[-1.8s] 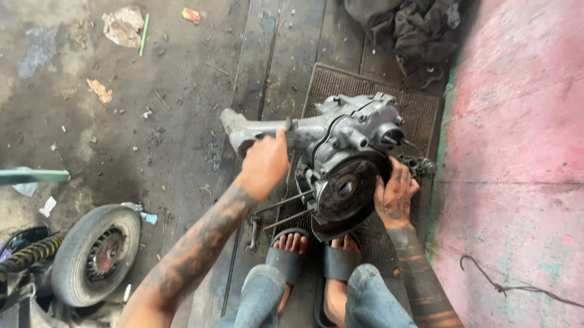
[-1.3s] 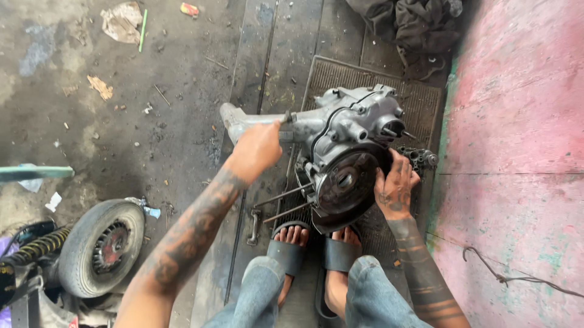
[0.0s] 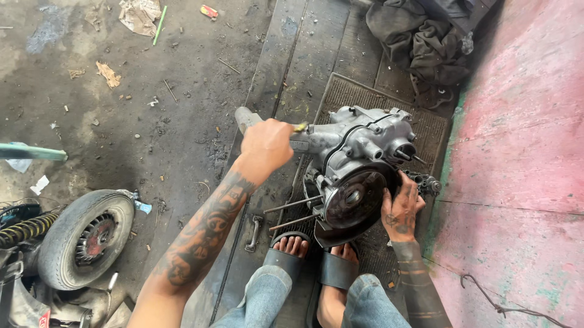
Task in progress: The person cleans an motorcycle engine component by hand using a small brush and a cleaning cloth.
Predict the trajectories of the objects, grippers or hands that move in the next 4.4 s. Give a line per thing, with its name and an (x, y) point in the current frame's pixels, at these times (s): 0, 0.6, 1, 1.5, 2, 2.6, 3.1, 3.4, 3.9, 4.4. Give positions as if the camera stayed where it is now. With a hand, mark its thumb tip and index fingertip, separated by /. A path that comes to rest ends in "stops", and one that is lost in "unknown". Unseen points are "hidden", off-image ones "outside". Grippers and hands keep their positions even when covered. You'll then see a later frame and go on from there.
small yellow-handled wire brush: (297, 128) (296, 145) (294, 194) (294, 198) (296, 197) (296, 201) (297, 202) (296, 202) (287, 183) (304, 191)
black-handled screwdriver: hidden hidden hidden hidden hidden hidden hidden hidden (408, 220) (334, 238)
left hand: (279, 141)/(292, 135) (284, 152)/(295, 145) (285, 203)/(285, 203) (283, 211)/(272, 210) (279, 205)/(276, 207) (278, 210)/(274, 210) (279, 212)/(273, 211) (281, 209)/(275, 211) (280, 202)/(268, 201) (305, 210)/(305, 210)
right hand: (384, 191)/(400, 172) (389, 191)/(400, 173) (448, 155)/(448, 147) (381, 174)/(377, 160) (363, 176)/(363, 171) (371, 185)/(367, 176) (371, 219)/(369, 203) (367, 230)/(374, 220) (409, 216)/(403, 208) (314, 218)/(305, 218)

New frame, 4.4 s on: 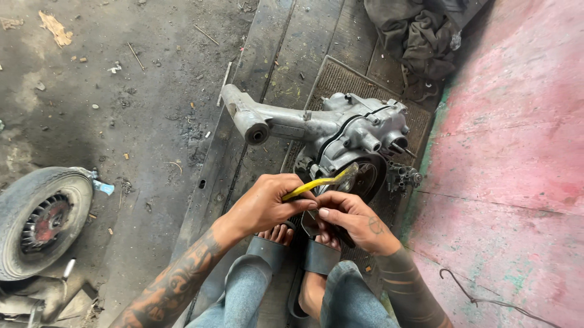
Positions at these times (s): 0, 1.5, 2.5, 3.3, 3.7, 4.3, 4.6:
small yellow-handled wire brush: (313, 184) (297, 192) stops
black-handled screwdriver: (339, 231) (321, 107) (308, 118) (311, 107) stops
left hand: (314, 204)/(313, 203) (276, 203)/(270, 203) stops
right hand: (319, 211)/(309, 210) (313, 110)/(316, 104) (303, 121)/(303, 113) (305, 115)/(304, 108) stops

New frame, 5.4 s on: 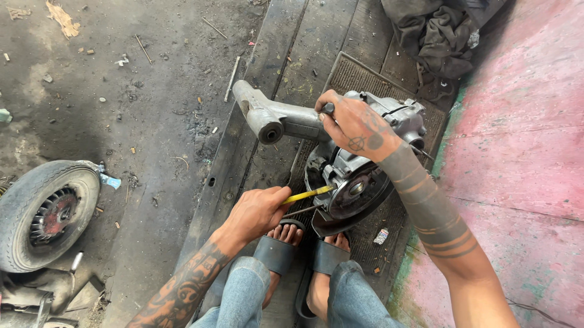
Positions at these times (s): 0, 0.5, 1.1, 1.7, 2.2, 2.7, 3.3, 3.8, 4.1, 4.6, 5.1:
black-handled screwdriver: (327, 108) (328, 108) (324, 111) (333, 107) (335, 103) (329, 107) (324, 100) (322, 102) (320, 98) (323, 95) (328, 97)
right hand: (324, 116)/(321, 108) (323, 116)/(321, 107) (322, 117)/(319, 110) (327, 113)/(325, 105) (330, 110)/(329, 101) (324, 114)/(322, 105) (319, 108)/(319, 102) (318, 110)/(320, 105) (316, 107)/(320, 103) (319, 102)/(320, 102) (322, 105)/(322, 102)

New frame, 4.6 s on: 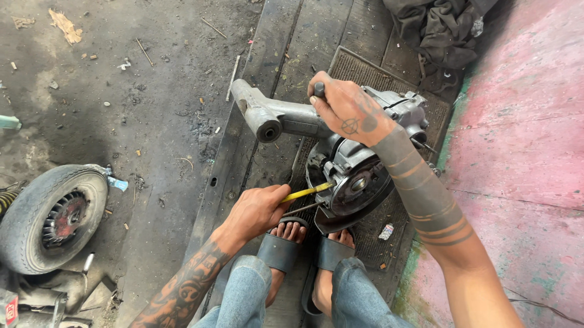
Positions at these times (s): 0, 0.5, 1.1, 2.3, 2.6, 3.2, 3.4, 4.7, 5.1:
small yellow-handled wire brush: (308, 190) (308, 190) (308, 191) (308, 191) (308, 191) (307, 129) (306, 116) (307, 110) (311, 112)
black-handled screwdriver: (318, 91) (324, 92) (328, 90) (319, 101) (325, 97) (427, 114) (433, 123) (475, 158) (469, 158)
left hand: (289, 202)/(283, 200) (289, 203)/(282, 202) (289, 203)/(282, 202) (288, 202)/(282, 200) (289, 202)/(283, 201) (292, 146)/(298, 134) (293, 137)/(292, 121) (296, 131)/(291, 137) (297, 123)/(294, 125)
right hand: (315, 98)/(316, 98) (319, 101)/(318, 98) (320, 95)/(319, 93) (317, 105)/(317, 104) (320, 105)/(319, 99) (423, 112)/(420, 109) (426, 122)/(424, 119) (475, 154)/(474, 149) (471, 154)/(471, 150)

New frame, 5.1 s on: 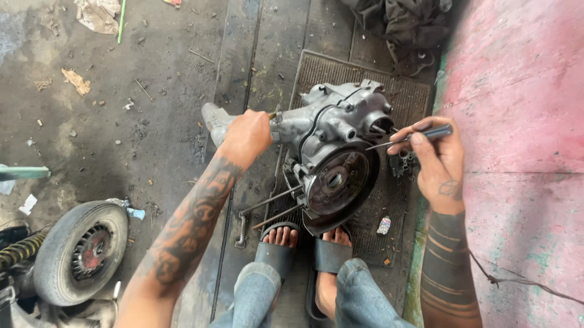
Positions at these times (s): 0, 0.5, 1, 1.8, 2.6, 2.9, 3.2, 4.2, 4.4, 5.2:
small yellow-handled wire brush: (273, 117) (242, 121) (233, 124) (274, 120) (275, 116) (275, 116) (267, 113) (240, 103) (232, 116) (276, 142)
black-handled screwdriver: (418, 137) (279, 115) (274, 112) (311, 108) (363, 110) (380, 112) (389, 120) (353, 123) (296, 122) (379, 140)
left hand: (261, 130)/(260, 132) (230, 133)/(238, 133) (221, 139)/(228, 142) (264, 139)/(264, 135) (270, 131)/(271, 138) (267, 130)/(267, 136) (270, 127)/(270, 138) (230, 117)/(234, 112) (221, 132)/(231, 122) (256, 155)/(265, 149)
right hand: (419, 133)/(419, 128) (278, 120)/(277, 110) (274, 117)/(272, 110) (310, 110)/(309, 102) (359, 108)/(360, 105) (376, 109)/(377, 106) (386, 117)/(386, 113) (344, 122)/(347, 117) (293, 127)/(291, 119) (371, 138)/(373, 133)

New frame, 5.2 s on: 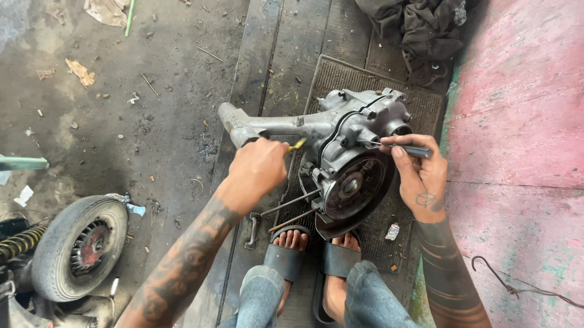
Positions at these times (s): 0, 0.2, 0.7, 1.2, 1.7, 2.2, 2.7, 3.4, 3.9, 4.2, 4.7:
small yellow-handled wire brush: (295, 146) (297, 125) (281, 134) (291, 170) (366, 207) (349, 194) (402, 149) (374, 117) (378, 117) stops
black-handled screwdriver: (406, 149) (422, 152) (441, 200) (382, 205) (383, 211) (383, 219) (384, 229) stops
left hand: (276, 158)/(282, 152) (277, 139)/(290, 125) (261, 154)/(270, 139) (277, 193)/(286, 172) (355, 223)/(361, 206) (343, 213)/(339, 205) (307, 201)/(294, 204) stops
right hand: (397, 146)/(398, 142) (415, 149)/(416, 145) (437, 193)/(432, 191) (375, 210)/(383, 204) (349, 223)/(338, 208) (334, 218)/(321, 211) (400, 166)/(391, 164) (387, 132)/(393, 140) (397, 133)/(386, 118) (398, 135)/(389, 118) (395, 144)/(387, 129)

